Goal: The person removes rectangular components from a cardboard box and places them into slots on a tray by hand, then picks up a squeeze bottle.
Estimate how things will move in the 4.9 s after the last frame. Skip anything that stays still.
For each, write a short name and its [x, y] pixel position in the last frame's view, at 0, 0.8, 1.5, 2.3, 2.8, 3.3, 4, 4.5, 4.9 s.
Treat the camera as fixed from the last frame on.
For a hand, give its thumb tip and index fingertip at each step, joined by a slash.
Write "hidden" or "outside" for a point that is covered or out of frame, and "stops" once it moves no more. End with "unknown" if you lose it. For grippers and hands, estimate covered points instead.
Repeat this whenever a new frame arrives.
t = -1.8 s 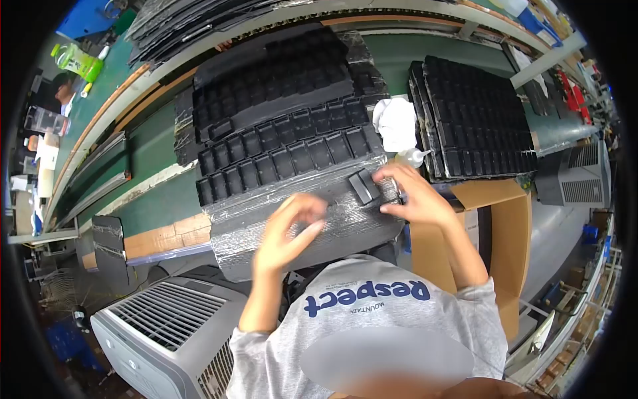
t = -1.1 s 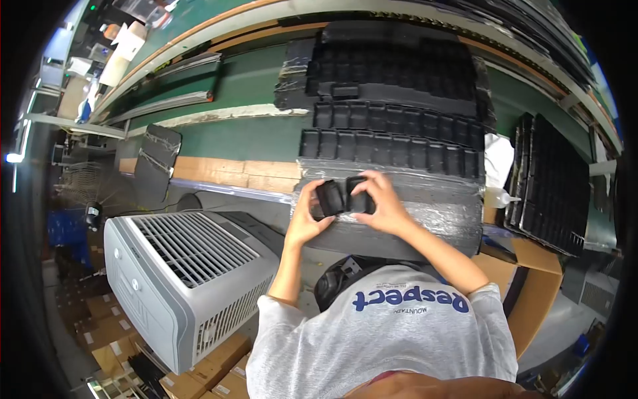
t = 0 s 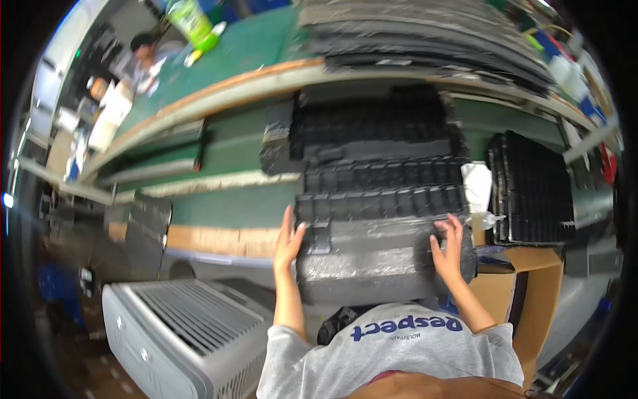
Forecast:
left hand: [303, 226]/[291, 209] [531, 298]/[534, 278] unknown
right hand: [431, 241]/[435, 225] [521, 318]/[526, 315] [525, 347]/[530, 343] [531, 343]/[536, 339] [530, 343]/[536, 337] [529, 343]/[535, 338] [529, 337]/[535, 331] [522, 340]/[526, 334] [514, 342]/[517, 335]

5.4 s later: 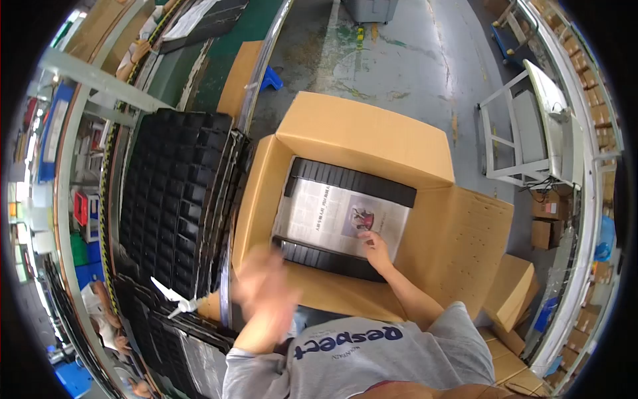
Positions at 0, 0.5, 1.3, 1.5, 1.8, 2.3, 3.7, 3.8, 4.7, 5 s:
stack of black plastic shells: [344, 179] [343, 177] [337, 204] [337, 208] [336, 216] [343, 220] [202, 384] [202, 391] [194, 382] [188, 390]
left hand: [281, 291]/[290, 285] [320, 185]/[324, 163] [317, 210]/[324, 190] [316, 214]/[323, 190] [318, 224]/[325, 204] [324, 235]/[326, 208] [219, 396]/[195, 391] outside/[197, 392] outside outside
right hand: [363, 245]/[359, 236] [371, 200]/[368, 179] [355, 212]/[352, 197] [357, 220]/[352, 199] [349, 231]/[345, 209] [367, 239]/[359, 213] [208, 382]/[187, 379] [208, 390]/[186, 391] [209, 392]/[200, 393] [204, 398]/[189, 397]

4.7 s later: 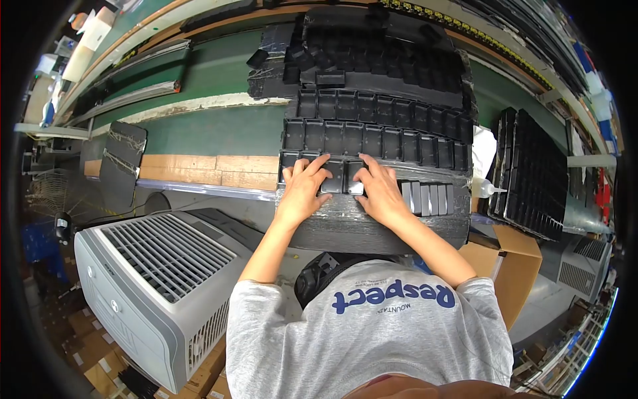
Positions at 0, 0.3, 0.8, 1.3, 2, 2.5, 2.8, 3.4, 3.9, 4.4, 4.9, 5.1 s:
stack of black plastic shells: [424, 199] [431, 199] [454, 200] [454, 200] [447, 203] [468, 202] [468, 202] [460, 206] [465, 207] [470, 207] [475, 207] [478, 211]
left hand: [324, 198]/[329, 174] [339, 206]/[340, 177] [380, 221]/[382, 181] [365, 200]/[373, 176] [410, 216]/[425, 182] [400, 205]/[413, 180] [397, 202]/[409, 174] [439, 220]/[457, 189] [435, 206]/[448, 182] [436, 205]/[446, 181] [454, 215]/[470, 191] [463, 223]/[483, 198]
right hand: [362, 199]/[357, 180] [383, 209]/[376, 174] [400, 218]/[389, 181] [398, 205]/[400, 184] [425, 219]/[428, 180] [432, 206]/[435, 188] [429, 206]/[432, 185] [449, 221]/[456, 183] [460, 208]/[464, 191] [464, 207]/[464, 191] [465, 223]/[478, 188] [467, 225]/[481, 190]

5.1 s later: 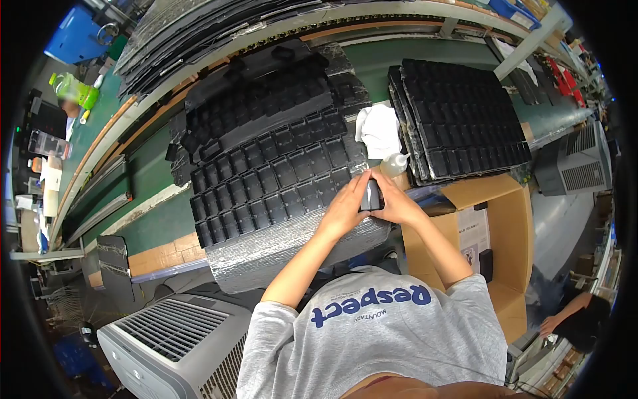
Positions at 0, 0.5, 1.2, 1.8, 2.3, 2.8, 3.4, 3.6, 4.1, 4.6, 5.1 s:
stack of black plastic shells: hidden hidden hidden hidden hidden [526, 259] [497, 265] [505, 263] [498, 260] [483, 254] [509, 256]
left hand: [367, 213]/[372, 180] [355, 232]/[352, 205] [363, 162]/[358, 141] [332, 178]/[326, 156] [201, 208]/[190, 204] [250, 205]/[236, 189] [495, 250]/[500, 249] [486, 258]/[496, 254] [473, 258]/[488, 251] [460, 253]/[473, 247] [480, 258]/[497, 243]
right hand: [374, 212]/[367, 172] [374, 196]/[366, 159] [385, 190]/[388, 157] [354, 157]/[358, 140] [349, 155]/[357, 139] [447, 232]/[447, 220] [483, 283]/[490, 277] [484, 278]/[491, 272] [482, 273]/[489, 266] [465, 265]/[475, 253] [494, 268]/[505, 251]

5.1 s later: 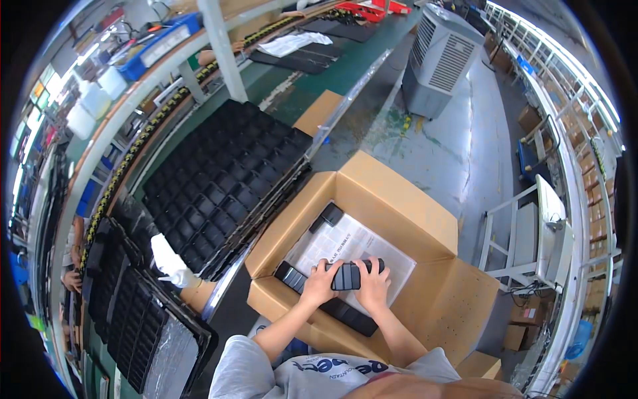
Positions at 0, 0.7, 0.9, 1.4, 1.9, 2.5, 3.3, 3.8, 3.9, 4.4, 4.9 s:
stack of black plastic shells: [347, 276] [179, 370] [151, 370] [124, 345] [116, 350] [120, 344] [120, 344] [121, 337] stops
left hand: [333, 291]/[341, 261] [206, 374]/[178, 352] [179, 376]/[153, 355] [141, 359]/[121, 337] [136, 362]/[113, 346] outside outside/[122, 390] [143, 389]/[122, 372] outside/[136, 386] outside/[142, 389] [147, 394]/[128, 382]
right hand: [362, 286]/[357, 261] [214, 359]/[181, 346] [179, 363]/[149, 351] [146, 341]/[124, 327] [134, 355]/[108, 348] outside/[142, 394] [134, 349]/[109, 341] [139, 382]/[117, 374] [153, 398]/[133, 388] [165, 394]/[152, 388] [141, 340]/[117, 331]

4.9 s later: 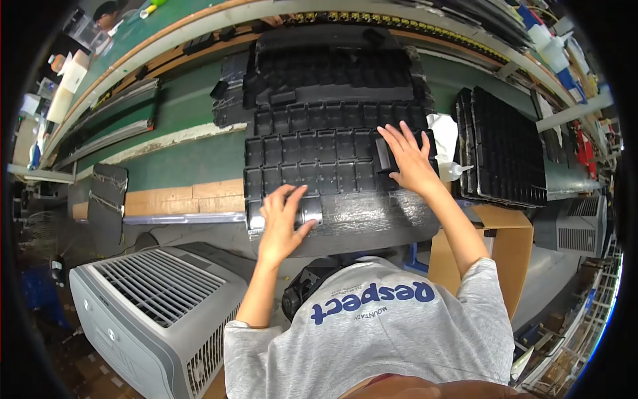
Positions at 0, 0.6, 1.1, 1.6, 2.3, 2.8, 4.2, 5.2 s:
stack of black plastic shells: [394, 154] [404, 149] [404, 149] [404, 149] [394, 232] [391, 213] hidden hidden
small stack of black plastic shells: hidden hidden hidden hidden hidden hidden [498, 232] [485, 234]
left hand: [310, 225]/[305, 190] [355, 255]/[353, 214] [329, 236]/[331, 212] [333, 207]/[330, 181] [391, 251]/[392, 206] [367, 233]/[374, 207] [493, 244]/[498, 238] [469, 243]/[470, 232]
right hand: [397, 175]/[383, 136] [373, 250]/[362, 218] [356, 235]/[352, 216] [408, 169]/[401, 135] [401, 247]/[394, 214] [400, 232]/[402, 215] [486, 237]/[498, 231] [484, 229]/[496, 226]

